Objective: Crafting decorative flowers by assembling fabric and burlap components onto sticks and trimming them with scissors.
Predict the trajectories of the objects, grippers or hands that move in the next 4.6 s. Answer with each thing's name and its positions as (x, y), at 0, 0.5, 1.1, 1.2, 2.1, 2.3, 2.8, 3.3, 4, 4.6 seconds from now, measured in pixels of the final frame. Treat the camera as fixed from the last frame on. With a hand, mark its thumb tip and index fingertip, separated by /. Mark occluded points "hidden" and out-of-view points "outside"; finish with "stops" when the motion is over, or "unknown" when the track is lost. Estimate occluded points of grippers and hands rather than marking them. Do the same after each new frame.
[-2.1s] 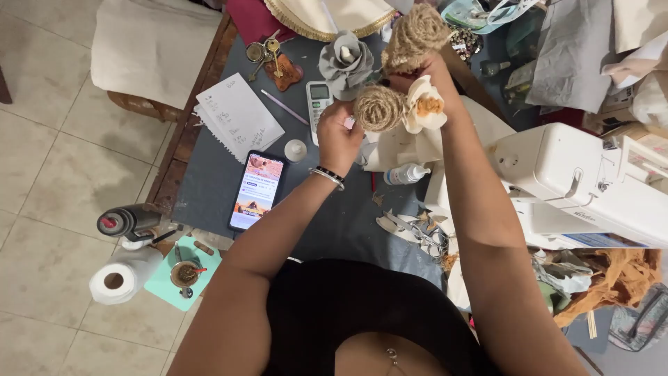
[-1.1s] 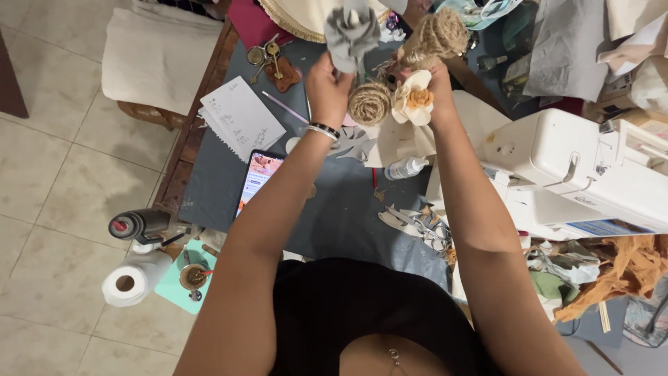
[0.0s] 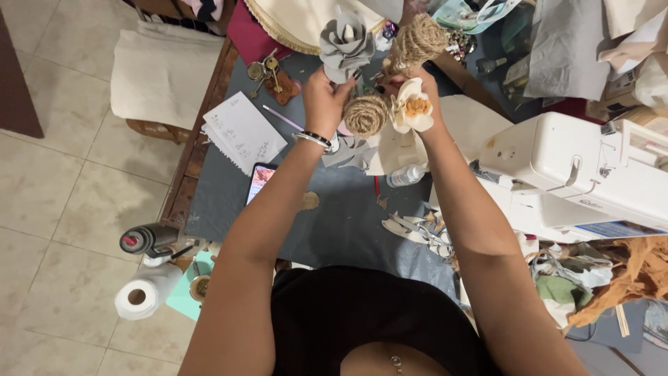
gray fabric flower: (347, 44) (331, 11) (355, 63) (352, 67) (342, 69) stops
coiled twine rose: (365, 115) (365, 115) (365, 115) (365, 115) (365, 105) (368, 108) (367, 108) (375, 107) stops
large twine and burlap flower: (420, 40) (475, 8) (416, 50) (410, 57) (379, 34) (379, 34) (379, 34) (379, 34) hidden hidden
cream flower with orange center: (413, 106) (413, 106) (413, 106) (413, 106) (421, 116) (428, 102) (437, 78) (426, 94) hidden hidden
left hand: (354, 77)/(348, 76) (345, 36)/(346, 22) (350, 89)/(353, 82) (350, 92)/(347, 82) (370, 121)/(349, 91) (367, 124)/(354, 105) (369, 127)/(355, 102) (320, 199)/(320, 160) (96, 248)/(91, 262) (165, 210)/(174, 200)
right hand: (383, 87)/(393, 83) (423, 50)/(431, 47) (388, 100)/(390, 95) (382, 103)/(389, 100) (389, 116)/(393, 109) (392, 109)/(401, 96) (395, 93)/(403, 78) (397, 112)/(415, 88) (372, 249)/(369, 246) (353, 251)/(351, 264)

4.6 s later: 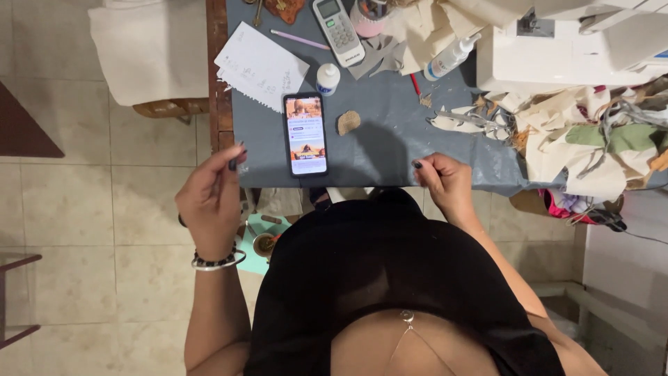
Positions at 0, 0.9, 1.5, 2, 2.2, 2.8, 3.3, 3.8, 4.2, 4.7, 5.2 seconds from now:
gray fabric flower: outside outside outside outside outside outside (462, 25) (439, 55) (433, 72) (411, 80) (411, 80)
coiled twine rose: outside outside outside (559, 4) (585, 42) (476, 70) (529, 79) (502, 111) (456, 128) (423, 122) (423, 122)
large twine and burlap flower: hidden hidden hidden hidden hidden hidden hidden (508, 34) (507, 60) (481, 76) (481, 76)
cream flower with orange center: hidden hidden hidden hidden hidden (582, 24) (643, 33) (611, 47) (550, 108) (489, 131) (489, 131)
glass jar with pink base: (371, 15) (368, 23) (397, 19) (415, 39) (427, 60) (476, 103) (480, 109) hidden hidden hidden (412, 129)
metal scissors: (475, 121) (475, 121) (475, 121) (475, 121) (475, 121) (475, 121) (475, 121) (475, 121) (475, 121) (512, 128) (534, 130)
white cord: hidden hidden hidden hidden hidden (533, 113) (571, 113) (482, 139) (441, 151) (421, 132) (427, 147)
left hand: (230, 162)/(235, 148) (312, 150)/(315, 130) (407, 44)/outside (407, 66)/(418, 3) (458, 107)/(443, 31) (484, 129)/(475, 128) (509, 127)/(509, 93) (468, 127)/(461, 100) (429, 122)/(422, 95) (414, 128)/(400, 104) (422, 134)/(417, 145)
right hand: (415, 161)/(415, 175) (363, 13)/outside (428, 4)/outside (434, 46)/outside (430, 85)/(473, 19) (527, 115)/(538, 105) (582, 105)/(565, 107) (495, 128)/(492, 127) (522, 140)/(513, 128) (519, 135)/(504, 118) (542, 128)/(519, 127)

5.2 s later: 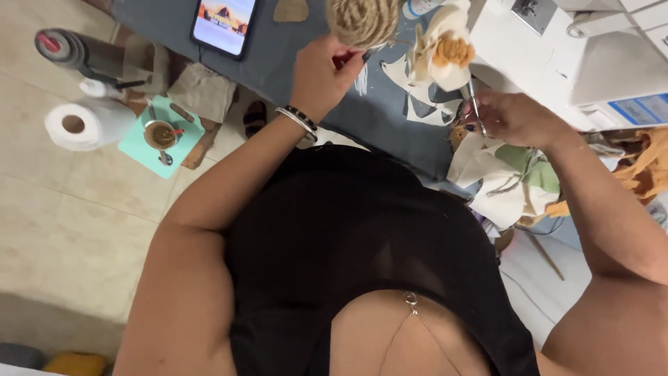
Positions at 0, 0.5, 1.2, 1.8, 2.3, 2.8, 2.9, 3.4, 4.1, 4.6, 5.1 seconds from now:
cream flower with orange center: (447, 49) (447, 49) (447, 49) (447, 49) (447, 49) (447, 49) (447, 49) (447, 49) outside hidden hidden
glass jar with pink base: (367, 48) (367, 48) (350, 55) (370, 53) (348, 35) (348, 35) (348, 35) (348, 35) (443, 40) outside outside
metal scissors: (473, 102) (435, 102) (410, 60) (402, 56) (467, 113) (435, 101) (435, 95) (411, 81) (437, 94) (480, 114) (480, 114)
white cord: (362, 77) (356, 75) (357, 75) (359, 70) (317, 23) hidden hidden hidden hidden hidden hidden
left hand: (362, 55)/(351, 67) (350, 62)/(352, 68) (357, 56)/(366, 54) (371, 47)/(361, 41) (301, 26)/(290, 40) outside outside (312, 35)/outside (431, 40)/outside (643, 43)/outside (653, 31)/outside
right hand: (483, 123)/(464, 113) (442, 143)/(468, 107) (450, 103)/(491, 107) (505, 67)/(496, 89) (444, 128)/(471, 117) (437, 116)/(439, 93) (435, 112)/(444, 95) (433, 98)/(434, 101) (447, 94)/(461, 79) (528, 73)/(539, 81) (545, 77)/(565, 70)

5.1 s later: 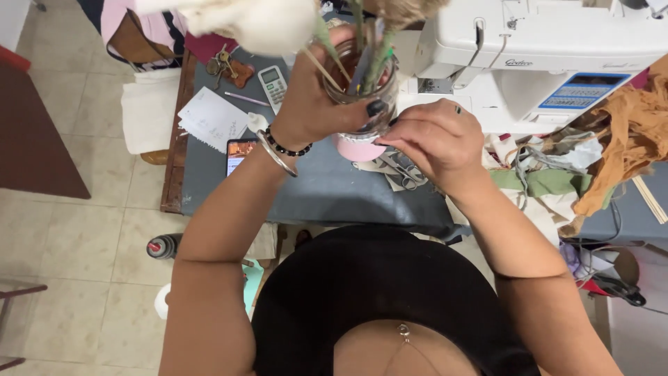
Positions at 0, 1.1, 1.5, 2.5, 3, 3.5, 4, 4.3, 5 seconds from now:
gray fabric flower: hidden hidden hidden hidden hidden (303, 51) (283, 117) (284, 118) (257, 81)
coiled twine rose: hidden hidden (261, 97) (241, 67) (245, 72) (254, 88) (259, 160) (269, 162) (197, 109)
large twine and burlap flower: (407, 8) (366, 83) (358, 89) (356, 53) (370, 49) (372, 79) (321, 127) (331, 132) (404, 30)
cream flower with orange center: (256, 19) (222, 91) (203, 121) (178, 92) (179, 98) (258, 147) (292, 206) (298, 196) (235, 128)
glass jar with pink base: (361, 104) (334, 143) (322, 158) (326, 144) (329, 152) (323, 153) (302, 166) (310, 165) (309, 174)
metal scissors: (397, 167) (390, 160) (388, 153) (378, 174) (375, 177) (383, 147) (376, 148) (372, 149) (364, 150)
long translucent glue stick: (361, 65) (332, 114) (333, 110) (322, 95) (332, 93) (349, 70) (309, 109) (337, 136) (337, 136)
left hand: (382, 106)/(378, 41) (350, 133)/(344, 98) (332, 163)/(332, 121) (332, 143)/(329, 94) (335, 152)/(334, 105) (337, 164)/(330, 132) (305, 169)/(299, 145) (274, 186)/(269, 170) (265, 128)/(249, 116)
right hand: (381, 138)/(388, 130) (391, 161)/(391, 153) (397, 147)/(392, 144) (382, 179)/(382, 176) (379, 180)/(375, 175) (387, 139)/(385, 130) (341, 159)/(356, 158) (317, 157)/(324, 149) (381, 53)/(389, 67)

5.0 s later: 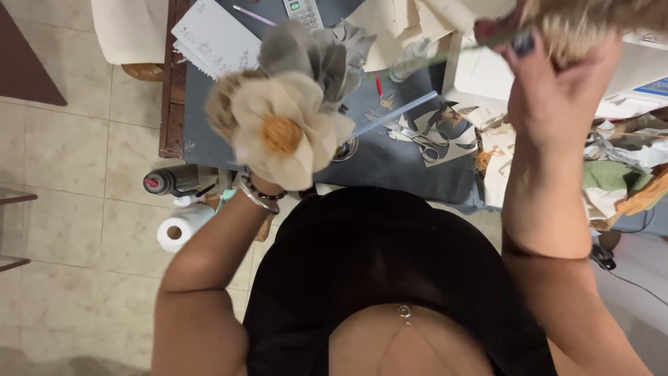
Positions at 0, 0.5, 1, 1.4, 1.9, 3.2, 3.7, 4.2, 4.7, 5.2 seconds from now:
gray fabric flower: (318, 57) (340, 1) outside outside stops
coiled twine rose: (232, 102) outside outside outside (296, 0) stops
large twine and burlap flower: (584, 21) outside outside outside stops
cream flower with orange center: (284, 131) outside outside outside hidden hidden hidden hidden hidden hidden
glass jar with pink base: (342, 146) (342, 146) (342, 146) (342, 146) (342, 146) (320, 152) (330, 150) (335, 147) stops
long translucent glue stick: (395, 115) (395, 115) (395, 115) (395, 115) (395, 115) (404, 111) (394, 106) (375, 115) (396, 151) (309, 176)
left hand: (324, 134)/(305, 115) outside outside (344, 29)/(325, 32) (297, 157)/(305, 112) (329, 168)/(313, 127) (350, 166)/(324, 121) (308, 172)/(314, 123) (283, 155)/(289, 132) (334, 165)/(346, 113)
right hand: (509, 34)/(508, 52) outside (365, 18)/(365, 10) outside (495, 153)/(500, 163) (445, 126)/(431, 119) (418, 133)/(409, 121) (396, 111)/(399, 111) (445, 161)/(441, 173) (336, 147)/(328, 144)

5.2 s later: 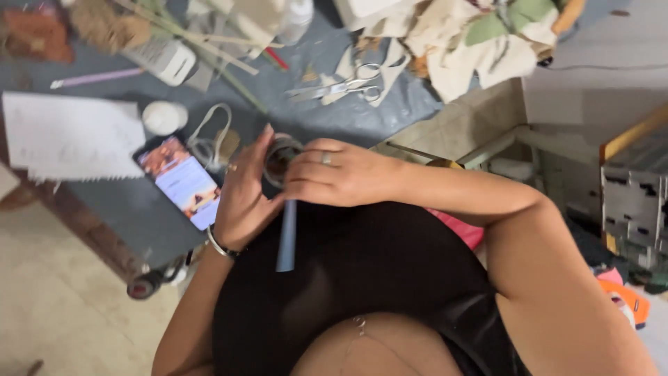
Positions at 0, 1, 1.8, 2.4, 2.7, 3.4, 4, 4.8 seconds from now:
glass jar with pink base: (282, 162) (253, 167) stops
long translucent glue stick: (287, 232) (229, 149) stops
green fabric strip: (506, 19) (498, 28) (477, 10) (433, 52) stops
long orange fabric: (569, 16) (569, 16) (569, 16) outside outside outside outside (516, 58)
left hand: (295, 189)/(268, 130) (394, 124)/(391, 110) (495, 53)/(490, 2) (387, 95)/(357, 64) (431, 69)/(430, 37) outside (396, 86)/(393, 71) (500, 84)/(491, 69)
right hand: (294, 193)/(283, 191) (533, 20)/(532, 12) (510, 19)/(515, 8) outside outside unknown

